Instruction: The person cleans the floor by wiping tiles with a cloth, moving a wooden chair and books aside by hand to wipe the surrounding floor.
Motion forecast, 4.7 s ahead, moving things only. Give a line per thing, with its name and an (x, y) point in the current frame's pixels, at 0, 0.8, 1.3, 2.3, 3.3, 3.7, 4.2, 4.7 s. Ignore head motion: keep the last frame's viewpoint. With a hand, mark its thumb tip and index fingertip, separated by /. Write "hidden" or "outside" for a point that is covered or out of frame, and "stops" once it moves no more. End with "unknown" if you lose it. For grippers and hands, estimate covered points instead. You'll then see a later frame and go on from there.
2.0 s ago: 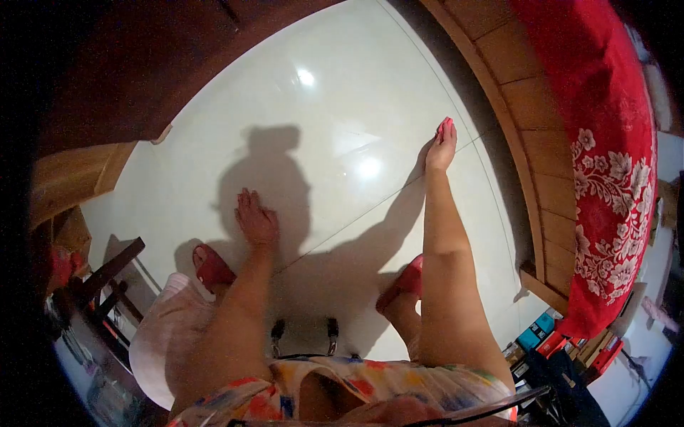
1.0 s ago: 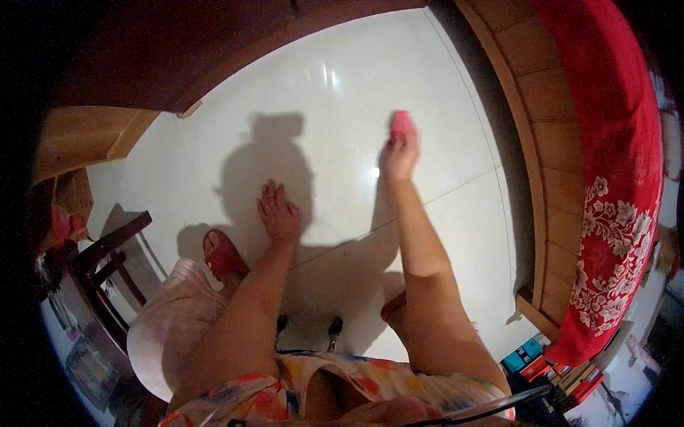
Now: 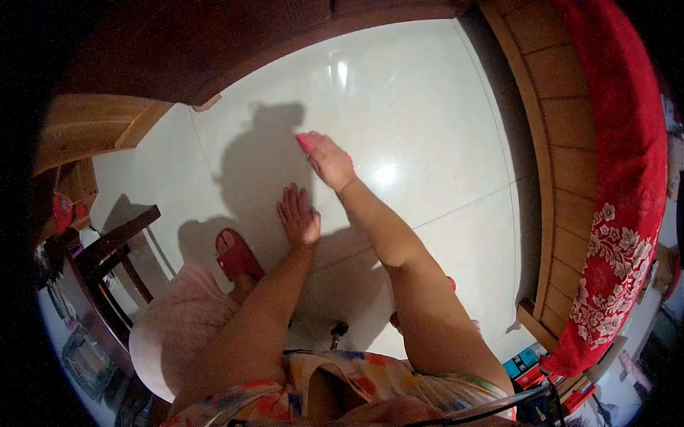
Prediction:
pink cleaning cloth: (306, 142) (473, 165) (333, 167) (357, 333) (287, 322) (369, 208) (369, 121) (347, 37)
left hand: (312, 210)/(301, 191) (310, 210)/(300, 190) (308, 209)/(300, 189) (316, 336)/(305, 310) (252, 320)/(245, 301) (275, 263)/(261, 251) (245, 213)/(227, 206) (248, 211)/(228, 204)
right hand: (310, 153)/(300, 138) (464, 170)/(470, 159) (340, 180)/(329, 163) (354, 333)/(348, 332) (285, 325)/(276, 315) (363, 213)/(364, 200) (365, 127)/(368, 113) (342, 43)/(343, 32)

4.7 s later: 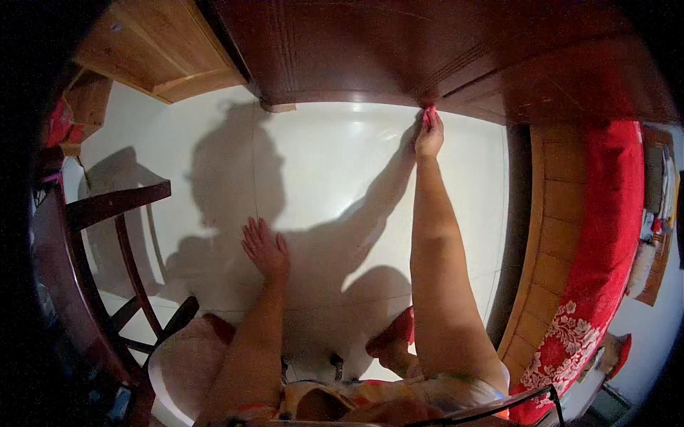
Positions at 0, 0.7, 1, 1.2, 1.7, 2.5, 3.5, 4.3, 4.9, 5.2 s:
pink cleaning cloth: (430, 114) (309, 188) (289, 221) (354, 144) (364, 107) (254, 124) (268, 256) (421, 233) (319, 195) (295, 242)
left hand: (277, 234)/(259, 219) (278, 236)/(259, 220) (279, 234)/(259, 220) (279, 234)/(259, 220) (281, 236)/(261, 220) (281, 238)/(260, 221) (259, 278)/(247, 266) (262, 282)/(249, 270) stops
right hand: (424, 118)/(428, 108) (318, 198)/(305, 184) (293, 227)/(284, 213) (355, 150)/(356, 138) (359, 104)/(368, 103) (259, 142)/(250, 126) (282, 267)/(263, 258) (415, 238)/(423, 225) (323, 206)/(316, 190) (305, 256)/(288, 242)

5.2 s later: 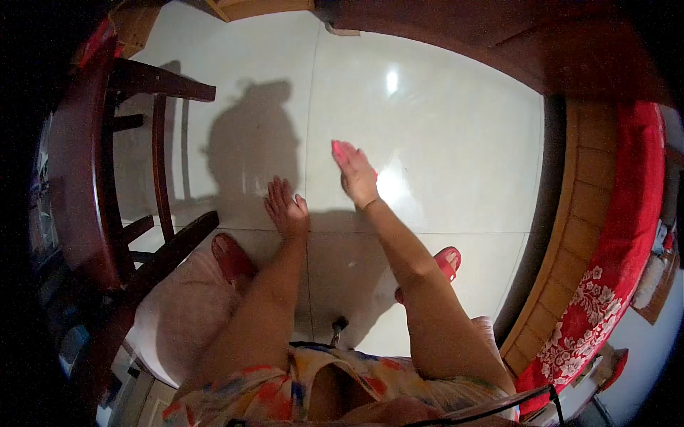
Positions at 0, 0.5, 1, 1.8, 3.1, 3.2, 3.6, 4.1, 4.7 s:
pink cleaning cloth: (341, 151) (402, 162) (446, 174) (307, 176) (351, 280) (352, 274) (401, 289) (440, 301) (464, 235)
left hand: (297, 196)/(284, 182) (297, 196)/(284, 178) (297, 195)/(283, 179) (291, 192)/(281, 177) (280, 279)/(276, 262) (282, 279)/(274, 261) (299, 268)/(288, 252) (300, 233)/(293, 219) (297, 234)/(291, 217)
right hand: (349, 167)/(335, 148) (409, 167)/(403, 153) (445, 176)/(448, 167) (308, 192)/(304, 175) (346, 291)/(353, 274) (345, 286)/(353, 270) (392, 294)/(403, 285) (439, 300)/(448, 299) (457, 237)/(467, 231)

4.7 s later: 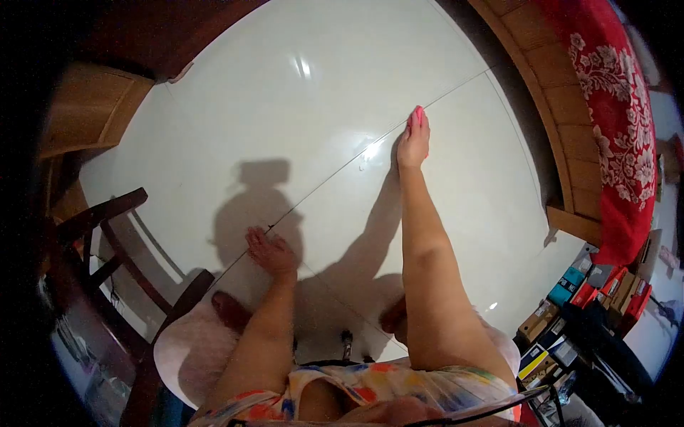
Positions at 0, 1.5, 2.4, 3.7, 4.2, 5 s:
pink cleaning cloth: (417, 115) (270, 253) (465, 231) (304, 242) (287, 295) (400, 304)
left hand: (273, 235)/(256, 226) (262, 255)/(249, 248) (297, 269)/(261, 257) (290, 268)/(262, 257) (269, 273)/(260, 262) (325, 300)/(306, 281)
right hand: (412, 123)/(416, 109) (280, 260)/(264, 254) (468, 231)/(471, 224) (310, 252)/(300, 241) (289, 297)/(280, 292) (405, 303)/(417, 292)

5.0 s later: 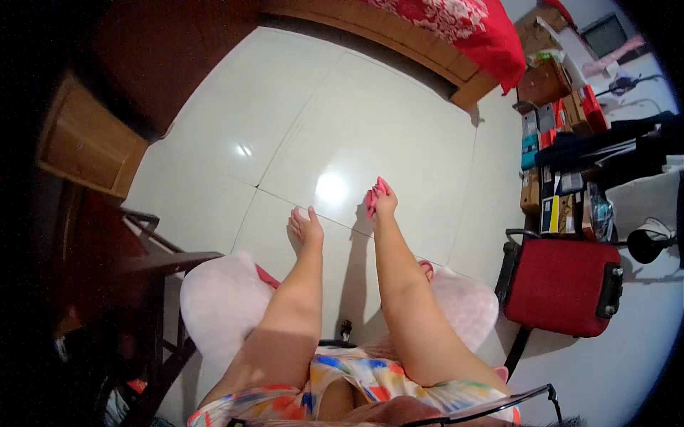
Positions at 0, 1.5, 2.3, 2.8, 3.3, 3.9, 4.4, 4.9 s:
pink cleaning cloth: (375, 195) (438, 164) (346, 135) (327, 180) (446, 195) (437, 195) (395, 167) (345, 171)
left hand: (312, 208)/(294, 208) (318, 204)/(306, 192) stops
right hand: (377, 190)/(380, 178) (429, 168)/(440, 159) (344, 147)/(343, 131) (331, 187)/(323, 179) (444, 198)/(447, 190) (428, 199)/(437, 190) (386, 177)/(394, 162) (344, 187)/(343, 168)

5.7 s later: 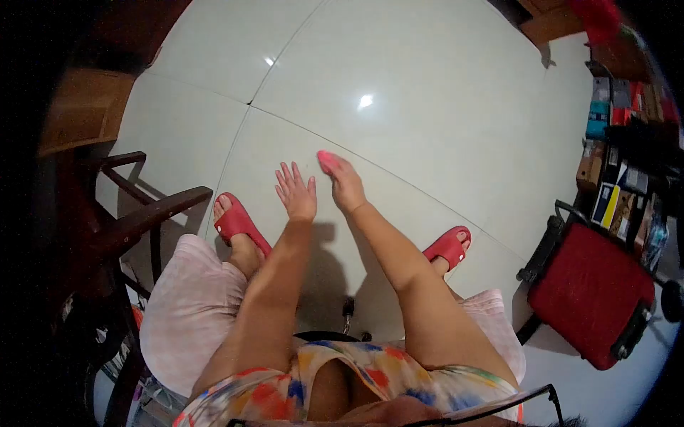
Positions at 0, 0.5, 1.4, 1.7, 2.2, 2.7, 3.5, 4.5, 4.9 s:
pink cleaning cloth: (327, 160) (492, 187) (437, 134) (381, 127) (353, 150) (498, 206) (397, 172) (466, 157) (387, 117)
left hand: (312, 180)/(291, 163) (342, 193)/(305, 162) stops
right hand: (329, 172)/(323, 156) (485, 188)/(493, 180) (433, 142)/(438, 128) (380, 139)/(379, 123) (354, 161)/(352, 144) (501, 206)/(502, 200) (391, 184)/(398, 165) (462, 159)/(466, 149) (383, 129)/(386, 109)

